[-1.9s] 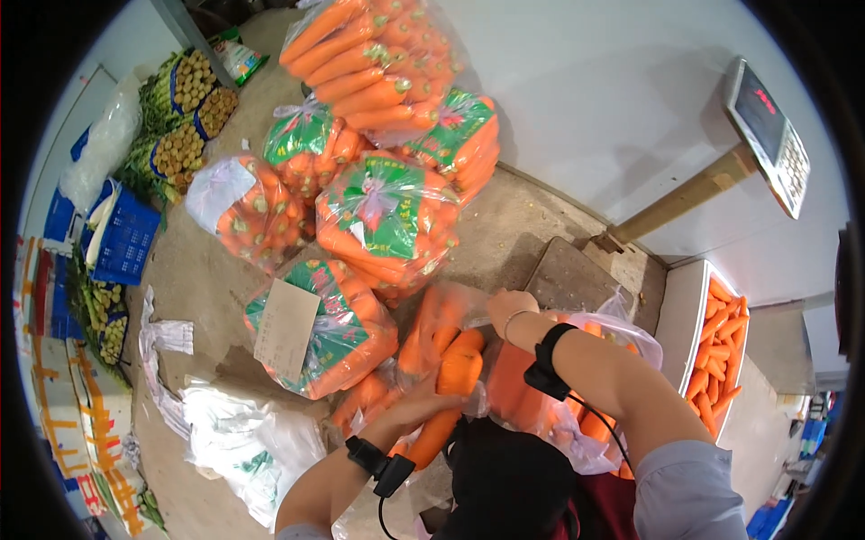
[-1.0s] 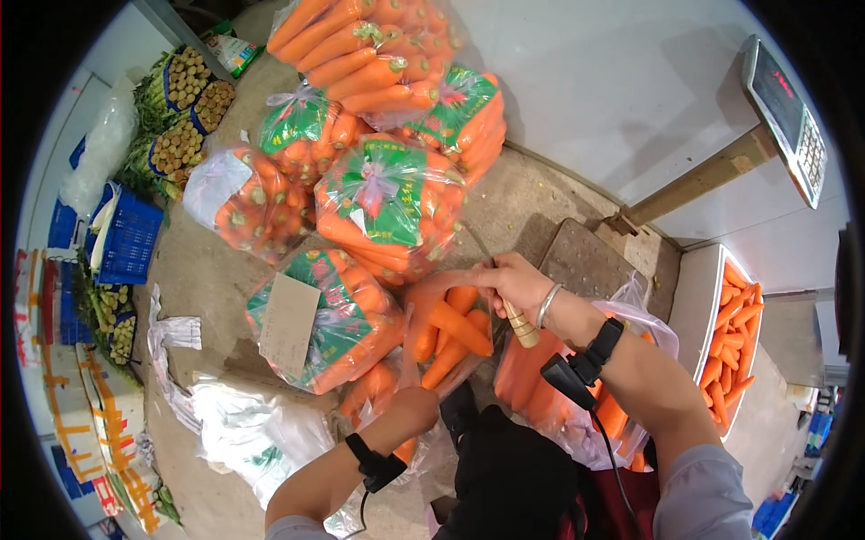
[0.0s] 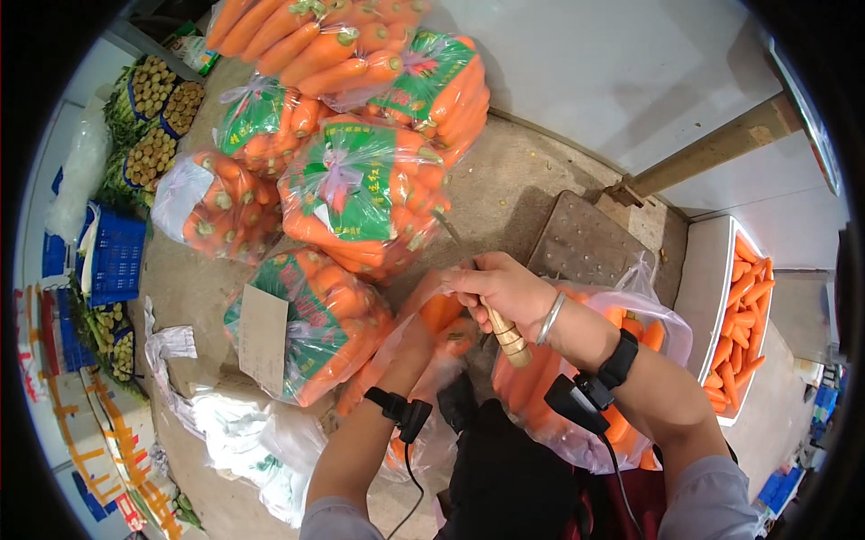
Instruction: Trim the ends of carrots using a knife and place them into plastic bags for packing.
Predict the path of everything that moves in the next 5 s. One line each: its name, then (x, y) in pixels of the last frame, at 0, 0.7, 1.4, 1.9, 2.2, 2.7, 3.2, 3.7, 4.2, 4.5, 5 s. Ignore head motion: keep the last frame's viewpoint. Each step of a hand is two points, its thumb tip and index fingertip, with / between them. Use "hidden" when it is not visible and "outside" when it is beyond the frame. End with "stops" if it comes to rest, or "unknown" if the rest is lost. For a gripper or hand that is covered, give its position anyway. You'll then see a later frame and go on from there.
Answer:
curved knife with wooden handle: (485, 300) (493, 230) (745, 410) (740, 425) (724, 460) (668, 509) outside outside outside outside (719, 485)
clear plastic bag of trimmed carrots: (439, 324) (427, 296) (458, 310) (453, 316) stops
large carrot: hidden hidden (679, 433) (634, 385) (678, 428) (658, 539) hidden outside outside hidden (511, 322)
left hand: (451, 350)/(438, 326) (403, 402)/(375, 398) (452, 377)/(437, 355) (612, 381)/(596, 362) (647, 397)/(630, 368) (603, 500)/(609, 467) outside/(720, 521) outside outside outside/(740, 529) (486, 327)/(483, 286)
right hand: (446, 284)/(457, 297) (457, 202)/(463, 211) (772, 372)/(738, 362) (770, 397)/(745, 393) (752, 419)/(734, 430) (653, 536)/(656, 496) (697, 535)/outside outside outside outside (754, 457)/(732, 473)

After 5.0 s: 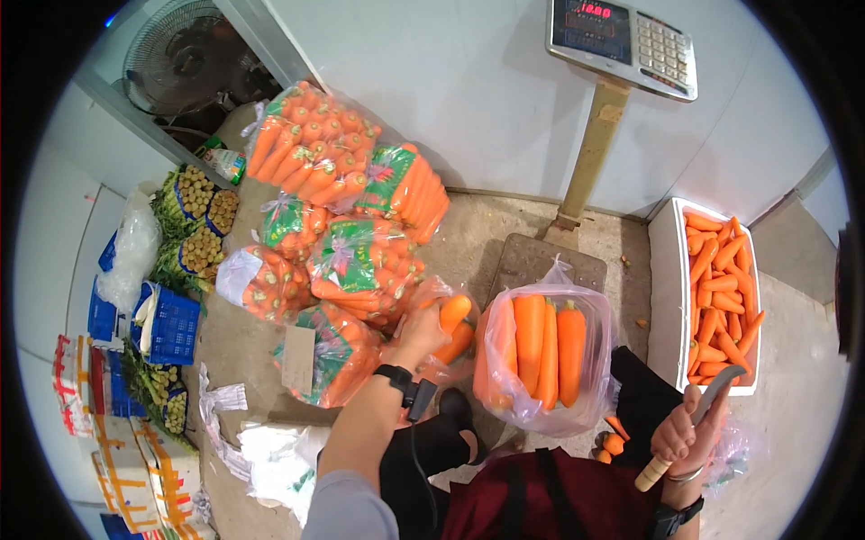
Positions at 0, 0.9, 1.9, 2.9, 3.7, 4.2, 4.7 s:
curved knife with wooden handle: (691, 425) (679, 409) (635, 427) (700, 510) (700, 390) (704, 393) (715, 404)
large carrot: (528, 340) (519, 339) (553, 433) (494, 457) (420, 321) hidden hidden
large carrot: (547, 354) (547, 354) (547, 354) (547, 354) (547, 354) (535, 345) (564, 349)
left hand: (449, 334)/(444, 307) (538, 318)/(510, 310) (562, 464)/(578, 399) (533, 464)/(533, 409) (421, 351)/(417, 344) (561, 328)/(545, 324) (572, 359)/(551, 323)
right hand: (731, 389)/(694, 406) (713, 380)/(671, 402) (621, 450)/(615, 422) (730, 495)/(707, 511) (736, 358)/(713, 367) (737, 366)/(719, 370) (746, 383)/(734, 384)

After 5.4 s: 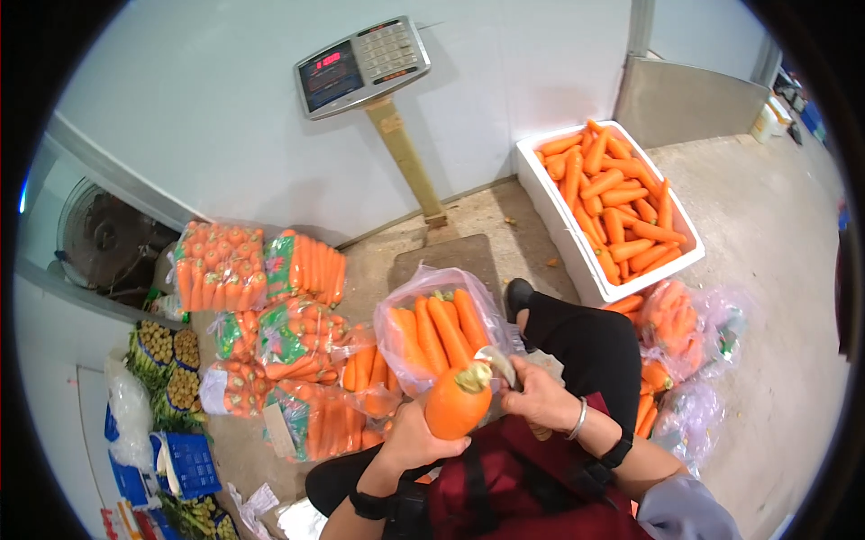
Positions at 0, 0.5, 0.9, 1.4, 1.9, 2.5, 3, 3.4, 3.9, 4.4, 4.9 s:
curved knife with wooden handle: (515, 379) (615, 425) (684, 500) (576, 475) (440, 419) (474, 323) (513, 318) (534, 311) (500, 345) (560, 368) (652, 479)
large carrot: (457, 402) (564, 436) (661, 473) (561, 392) (397, 406) (348, 360) hidden hidden hidden hidden hidden
large carrot: hidden hidden hidden hidden hidden (374, 329) (409, 345) (422, 338) (426, 345) (487, 354) (707, 424)
left hand: (465, 440)/(457, 395) (545, 468)/(555, 423) (651, 494)/(667, 466) (570, 410)/(572, 371) (397, 393)/(399, 393) (369, 381)/(364, 382) (425, 347)/(392, 334) (425, 328)/(411, 320) (384, 318)/(400, 314) (442, 331)/(457, 332) (681, 410)/(671, 392)
right hand: (498, 398)/(493, 376) (602, 460)/(593, 431) (698, 492)/(672, 502) (590, 437)/(595, 401) (425, 440)/(429, 425) (455, 321)/(461, 318) (499, 297)/(492, 307) (525, 286)/(510, 302) (487, 368)/(485, 348) (566, 360)/(540, 355) (690, 438)/(665, 463)

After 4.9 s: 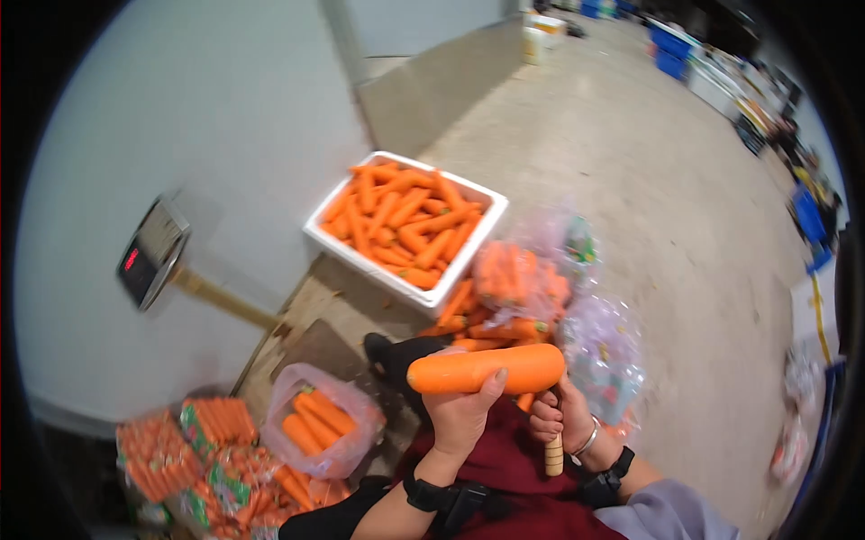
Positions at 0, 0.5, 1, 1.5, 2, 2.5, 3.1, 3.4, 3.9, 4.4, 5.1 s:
curved knife with wooden handle: (554, 423) (632, 411) (582, 422) (515, 408) (507, 418) (657, 318) (383, 429) (346, 384) (350, 376) (351, 375) (332, 404)
large carrot: (489, 370) (545, 369) (513, 403) (489, 450) (465, 445) (362, 449) (259, 478) (247, 431) (348, 398) stops
left hand: (492, 365)/(470, 357) (496, 349)/(506, 356) (462, 373)/(472, 369) (486, 455)/(480, 428) (476, 447)/(464, 427) (329, 409)/(337, 408) (242, 472)/(249, 462) (248, 419)/(250, 419) (345, 386)/(324, 389) (315, 411)/(307, 411) (322, 428)/(319, 434)
right hand: (566, 365)/(555, 402) (662, 371)/(640, 400) (595, 366)/(573, 386) (509, 461)/(518, 415) (497, 436)/(495, 427) (650, 319)/(653, 331) (351, 430)/(361, 422) (318, 378)/(327, 379) (331, 377)/(344, 380) (331, 377)/(341, 379) (315, 414)/(326, 415)

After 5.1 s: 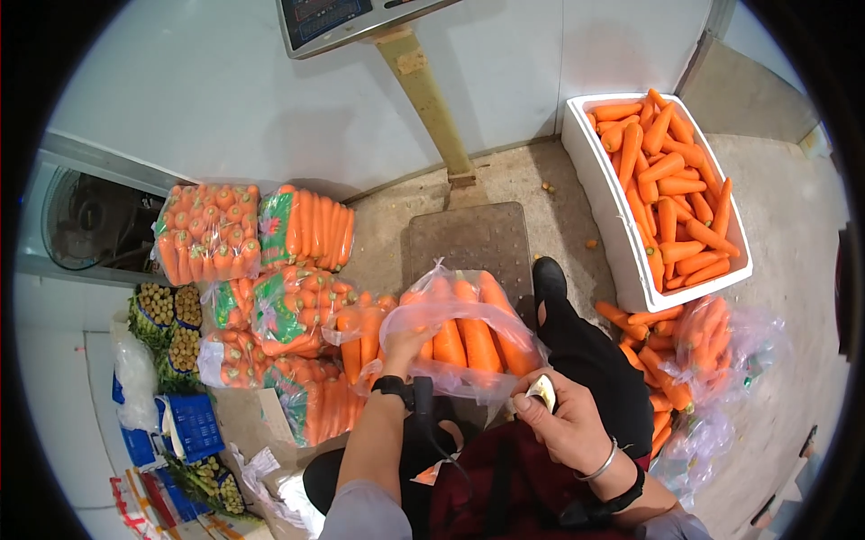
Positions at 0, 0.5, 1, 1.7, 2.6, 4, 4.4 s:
curved knife with wooden handle: (545, 400) (537, 399) (537, 418) (592, 497) (635, 457) (371, 446) (322, 454)
clear plastic bag with a few carrots: hidden hidden hidden hidden (373, 472) (385, 455) (323, 487)
large carrot: (416, 331) (441, 327) (477, 443) (518, 505) (378, 510) hidden hidden
left hand: (439, 327)/(426, 324) (450, 346)/(428, 314) (458, 493)/(486, 413) (521, 536)/(530, 474) (377, 507)/(378, 491) (432, 504)/(418, 498) (355, 536)/(353, 531)
right hand: (517, 401)/(517, 397) (510, 393)/(511, 390) (511, 462)/(515, 415) (589, 508)/(566, 505) (668, 397)/(635, 430) (360, 456)/(366, 455) (298, 445)/(303, 443)

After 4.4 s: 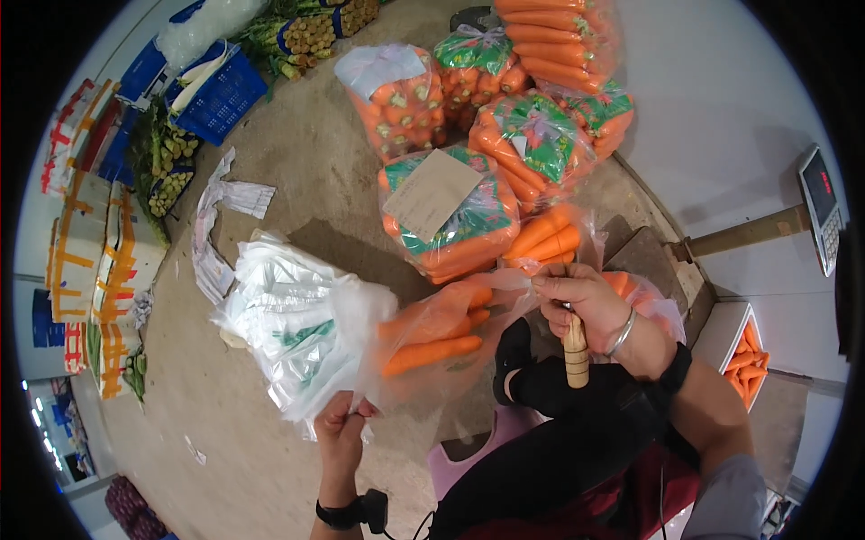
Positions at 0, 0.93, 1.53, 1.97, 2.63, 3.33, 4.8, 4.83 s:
curved knife with wooden handle: (574, 328) (704, 407) (650, 381) (626, 465) (577, 508) (570, 484) (611, 497) (611, 489)
pink plastic bag of carrots: (642, 304) (642, 304) (628, 344) (641, 395) (635, 447) (621, 438) (614, 458) (613, 453)
clear plastic bag with a few carrots: (439, 337) (448, 340) (416, 313) (513, 317) (742, 330) (672, 329) (664, 314) (664, 314)
left hand: (357, 412)/(364, 405) (395, 365)/(391, 345) (383, 364)/(393, 359) (441, 316)/(449, 298) (819, 235)/(807, 217) (657, 329)/(660, 323) (570, 429)/(571, 422) (570, 430)/(571, 425)
right hand: (535, 280)/(537, 285) (720, 374)/(711, 372) (661, 366)/(652, 368) (645, 436)/(635, 443) (606, 492)/(599, 495) (596, 475)/(594, 472) (626, 472)/(624, 473) (632, 468)/(630, 469)

